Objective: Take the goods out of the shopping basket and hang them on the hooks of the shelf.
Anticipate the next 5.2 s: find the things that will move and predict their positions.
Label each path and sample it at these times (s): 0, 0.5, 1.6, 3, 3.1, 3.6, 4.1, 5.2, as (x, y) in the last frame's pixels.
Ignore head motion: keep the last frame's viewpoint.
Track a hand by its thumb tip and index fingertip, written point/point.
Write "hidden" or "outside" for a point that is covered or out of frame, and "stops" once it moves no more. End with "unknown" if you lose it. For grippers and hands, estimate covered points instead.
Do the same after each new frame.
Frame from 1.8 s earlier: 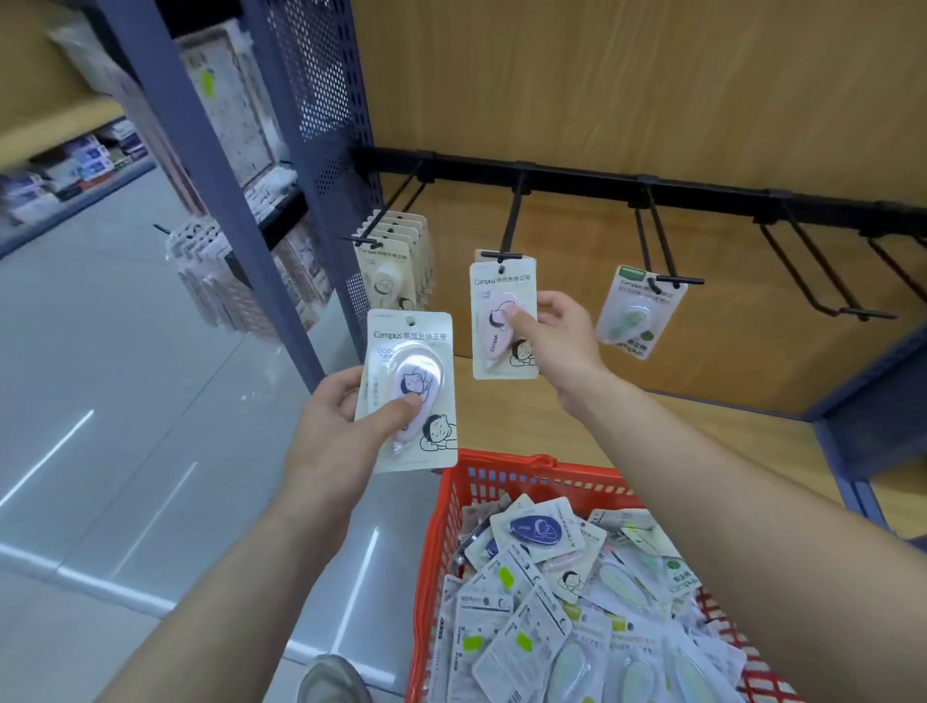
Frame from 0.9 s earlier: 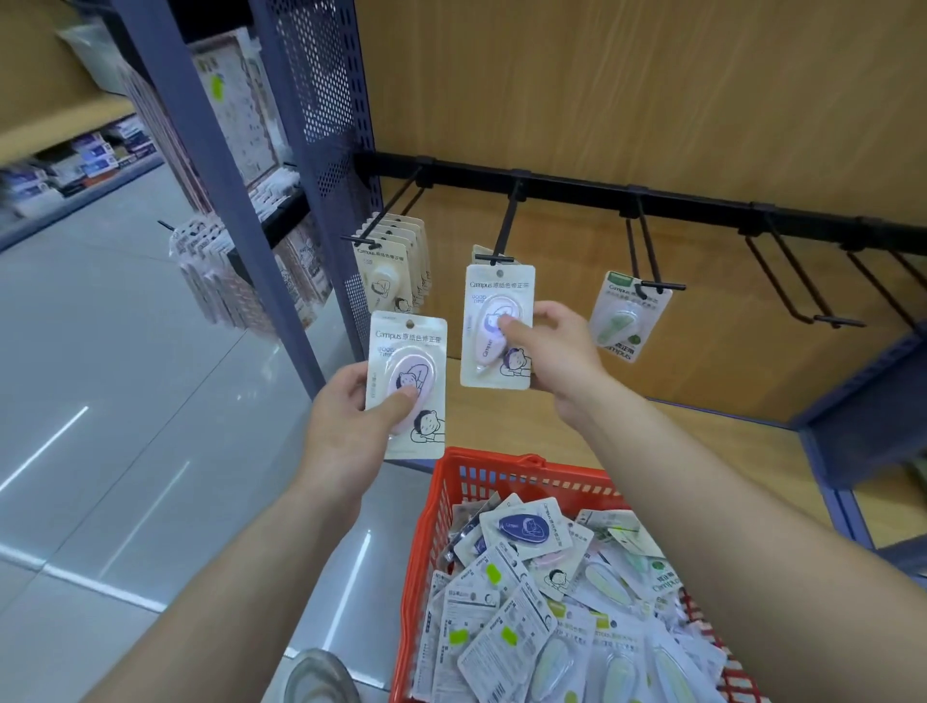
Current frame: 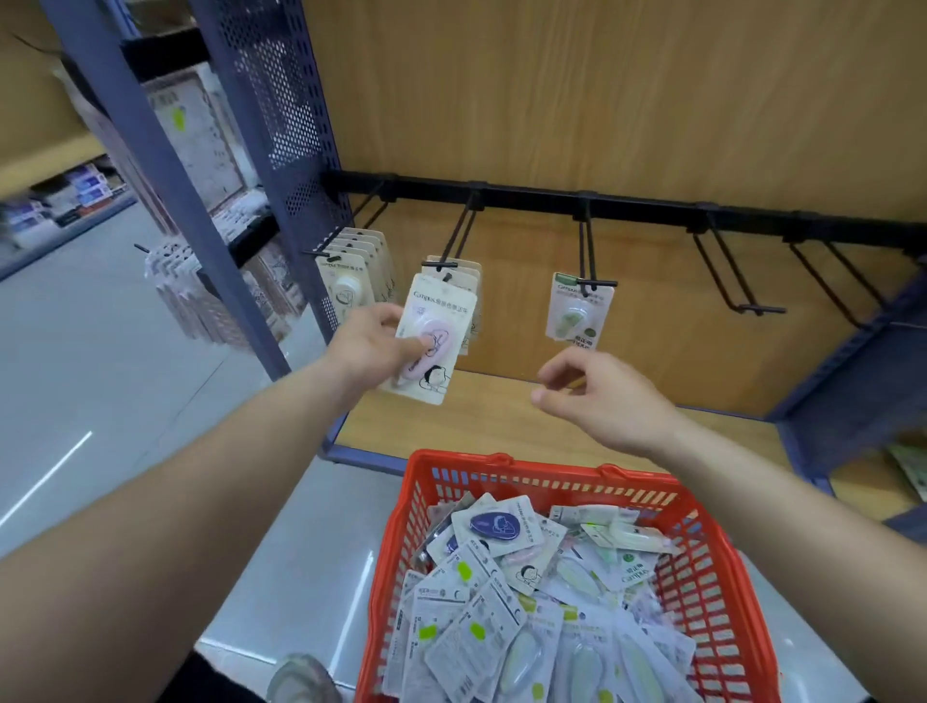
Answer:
pink correction tape pack: (430, 338) (428, 328) (428, 318) (453, 306) stops
purple correction tape pack: (497, 526) (497, 526) (497, 526) (512, 534) (521, 535) (558, 533) (567, 544) (597, 522)
purple correction tape pack: hidden hidden hidden hidden hidden (507, 533) (528, 533) (530, 481)
purple correction tape pack: hidden hidden hidden (462, 514) (465, 518) (484, 513) (508, 507) (497, 442)
left hand: (433, 341)/(424, 328) (422, 326)/(426, 308) (420, 312)/(423, 295) (492, 552)/(473, 521) (487, 549)/(474, 515) (497, 520)/(488, 502) (522, 523)/(507, 499) (532, 478)/(496, 437)
right hand: (529, 392)/(541, 383) (543, 402)/(553, 399) (537, 409)/(544, 402) (507, 535)/(529, 529) (523, 539)/(546, 523) (560, 535)/(574, 496) (569, 537)/(581, 504) (596, 482)/(581, 493)

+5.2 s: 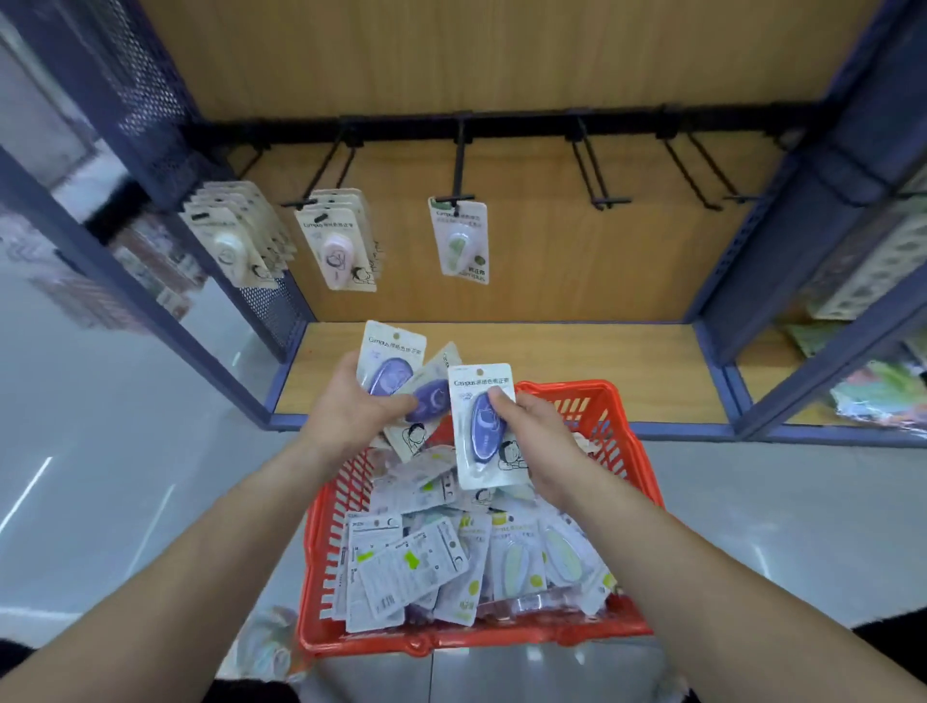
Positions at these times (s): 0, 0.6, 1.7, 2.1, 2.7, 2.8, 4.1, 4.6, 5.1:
purple correction tape pack: (487, 426) (517, 395) (596, 244) (596, 237) hidden hidden hidden hidden hidden
purple correction tape pack: (426, 401) (451, 386) (529, 285) (542, 291) (603, 252) (603, 255) (635, 233) (635, 233) hidden
purple correction tape pack: (388, 371) (426, 364) (483, 293) (488, 293) (507, 309) (510, 315) (575, 257) (573, 242) (588, 237)
left hand: (424, 398)/(390, 367) (486, 400)/(463, 361) (537, 306)/(507, 280) (549, 315)/(513, 283) (516, 315)/(514, 290) (516, 320)/(517, 294) (580, 256)/(576, 231) (577, 238)/(585, 218) (447, 426)/(434, 400)
right hand: (489, 392)/(476, 405) (520, 347)/(512, 369) (606, 252)/(636, 242) (545, 306)/(548, 305) (607, 255)/(610, 246) (609, 259)/(610, 254) (624, 289)/(638, 283) (608, 308)/(619, 302) (546, 426)/(559, 412)

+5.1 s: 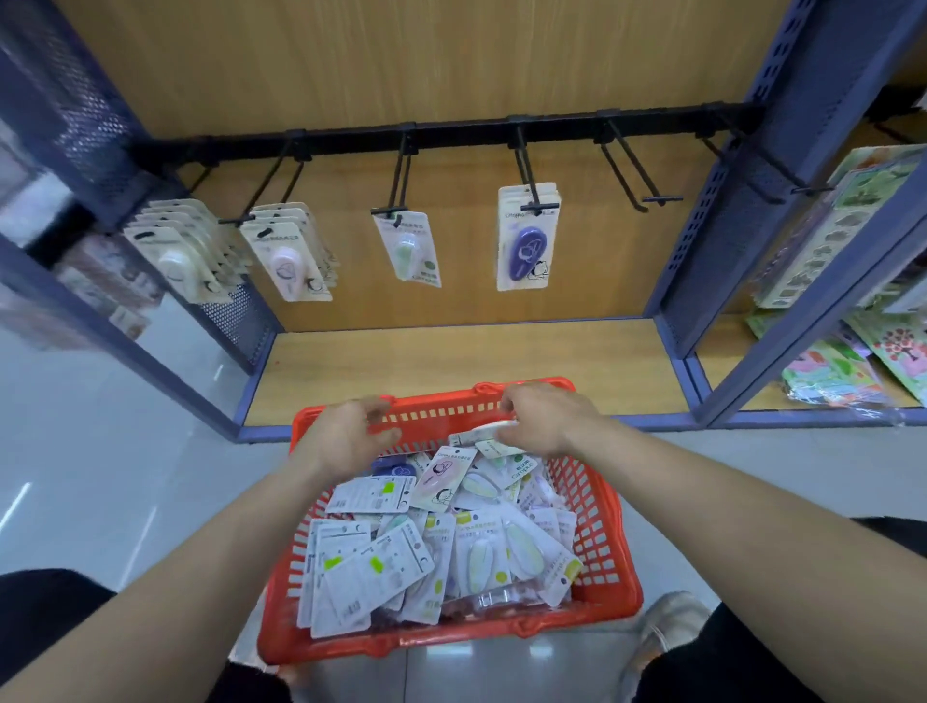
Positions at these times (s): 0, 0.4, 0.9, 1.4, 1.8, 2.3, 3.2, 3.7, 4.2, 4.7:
white correction tape pack: (371, 494) (378, 495) (386, 479) (406, 486) (429, 484) (415, 476) (416, 465) hidden hidden hidden
white correction tape pack: (518, 442) (518, 442) (518, 442) (518, 442) (518, 442) (512, 444) (471, 464) (414, 477) (404, 475) (407, 463)
white correction tape pack: (481, 432) (481, 432) (481, 432) (481, 432) (481, 432) (481, 432) (473, 437) (468, 440) (471, 444) (479, 456)
left hand: (399, 432)/(388, 407) (370, 512)/(361, 488) (381, 493)/(378, 475) (405, 466)/(400, 468) (433, 474)/(416, 460) (426, 466)/(418, 454) (426, 448)/(415, 441) (424, 473)/(409, 457) (413, 471)/(399, 458) (418, 458)/(400, 439)
right hand: (494, 427)/(509, 412) (447, 485)/(463, 460) (440, 478)/(461, 452) (447, 484)/(460, 456) (459, 471)/(461, 455) (519, 451)/(530, 438) (468, 447)/(490, 428) (460, 439)/(460, 461) (491, 431)/(507, 448) (506, 442)/(502, 441)

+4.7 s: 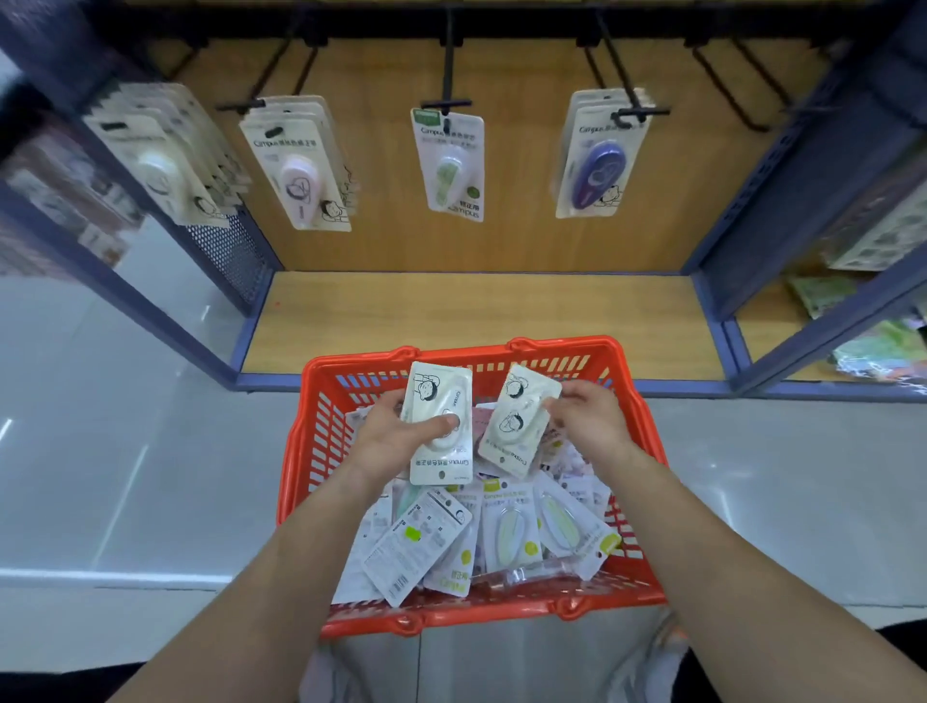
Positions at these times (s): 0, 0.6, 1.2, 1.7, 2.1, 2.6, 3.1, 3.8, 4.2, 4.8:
white correction tape pack: (439, 423) (431, 372) (250, 314) (22, 323) (27, 296) (197, 302) (237, 311) outside outside outside
white correction tape pack: (519, 419) (518, 397) (408, 344) (182, 234) (220, 323) (354, 299) (351, 289) (157, 205) (141, 189) (161, 164)
left hand: (455, 419)/(431, 396) (450, 367)/(425, 336) (278, 313)/(245, 276) (45, 315)/(13, 288) (58, 282)/(14, 256) (245, 310)/(194, 253) (282, 304)/(236, 267) (22, 303)/outside (7, 297)/outside (34, 290)/outside
right hand: (549, 404)/(545, 403) (476, 352)/(469, 341) (398, 308)/(393, 308) (168, 211)/(165, 207) (230, 315)/(202, 290) (339, 270)/(377, 187) (315, 219)/(352, 218) (145, 198)/(161, 180) (131, 183)/(155, 176) (165, 187)/(230, 182)

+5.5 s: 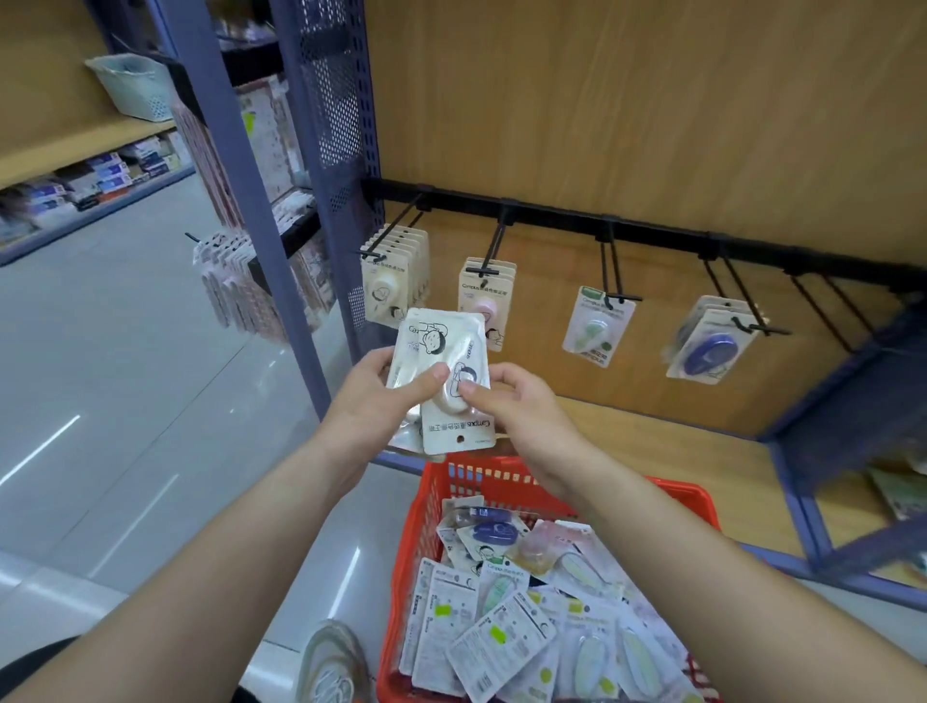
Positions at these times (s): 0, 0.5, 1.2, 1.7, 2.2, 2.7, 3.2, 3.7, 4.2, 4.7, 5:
white correction tape pack: (406, 399) (402, 371) (326, 374) (309, 381) (345, 377) (407, 339) (379, 303) (381, 303) (386, 289) stops
pink correction tape pack: hidden hidden (285, 361) (268, 364) (300, 360) (321, 385) (307, 386) (314, 386) (343, 373) (453, 370) (464, 335)
white correction tape pack: (453, 383) (496, 410) (397, 345) (378, 300) (370, 286) (370, 286) hidden hidden hidden hidden hidden
left hand: (457, 366)/(429, 350) (419, 371)/(398, 344) (331, 363)/(306, 341) (311, 371)/(289, 353) (348, 369)/(318, 348) (329, 369)/(314, 351) (310, 372)/(300, 354) (314, 372)/(303, 353) (342, 366)/(331, 344) (455, 359)/(452, 350) (463, 322)/(457, 309)
right hand: (458, 385)/(461, 380) (506, 407)/(516, 375) (408, 341)/(420, 314) (379, 287)/(396, 283) (399, 328)/(396, 336) (418, 324)/(424, 321) (382, 289)/(396, 282) (385, 285)/(400, 283) (406, 323)/(424, 320) (544, 396)/(555, 391) (554, 396)/(564, 388)

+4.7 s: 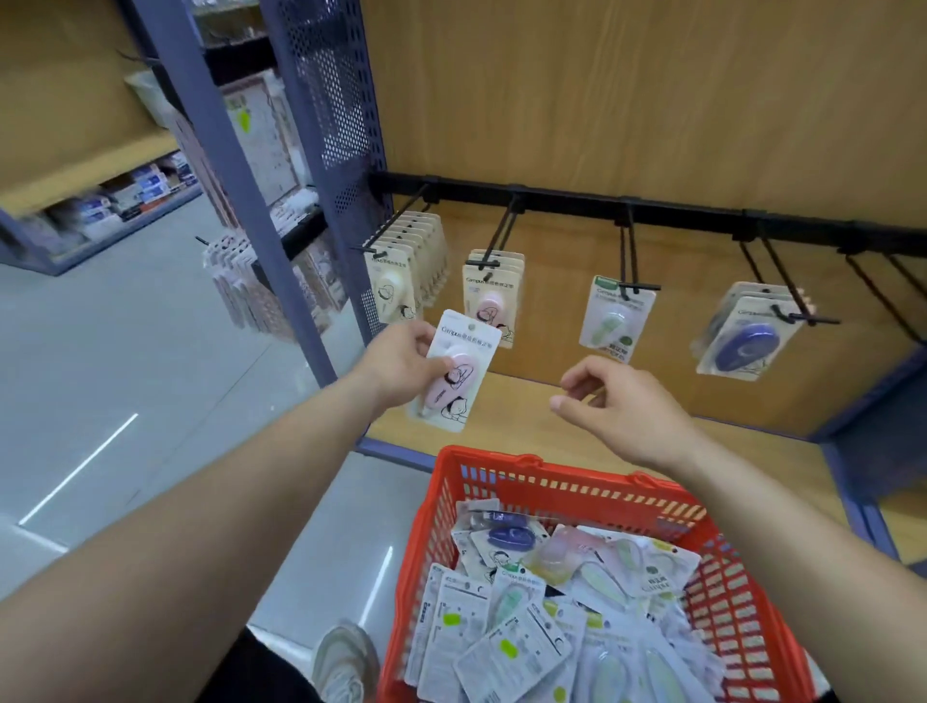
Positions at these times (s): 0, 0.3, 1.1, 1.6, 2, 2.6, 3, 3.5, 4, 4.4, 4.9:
pink correction tape pack: (455, 370) (469, 332) (473, 322) (489, 306) stops
pink-yellow gradient tape pack: (565, 552) (565, 552) (565, 552) (565, 552) (565, 552) (571, 549) (578, 555) (586, 555) (575, 527) (571, 497) (533, 475)
green correction tape pack: (626, 558) (626, 558) (626, 558) (626, 558) (626, 558) (629, 559) (630, 566) (647, 576) (652, 564) (648, 559) (703, 561)
yellow-label correction tape pack: (603, 586) (603, 586) (603, 586) (603, 586) (603, 586) (603, 586) (603, 586) (603, 586) (608, 576) (602, 569) (636, 498)
left hand: (453, 358)/(451, 349) (464, 319)/(459, 305) (459, 308)/(478, 284) (485, 304)/(475, 288) (522, 490)/(507, 448) (567, 562)/(552, 543) (577, 582)/(556, 550) (614, 578)/(575, 542) (591, 569)/(568, 524) (586, 556)/(569, 496) (576, 524)/(537, 482)
right hand: (547, 398)/(561, 392) (561, 397)/(573, 389) (566, 392)/(579, 388) (575, 415)/(587, 412) (632, 532)/(650, 520) (652, 565)/(673, 557) (641, 567)/(671, 559) (655, 594)/(660, 586) (660, 585)/(652, 557) (655, 563)/(633, 546) (717, 568)/(692, 536)

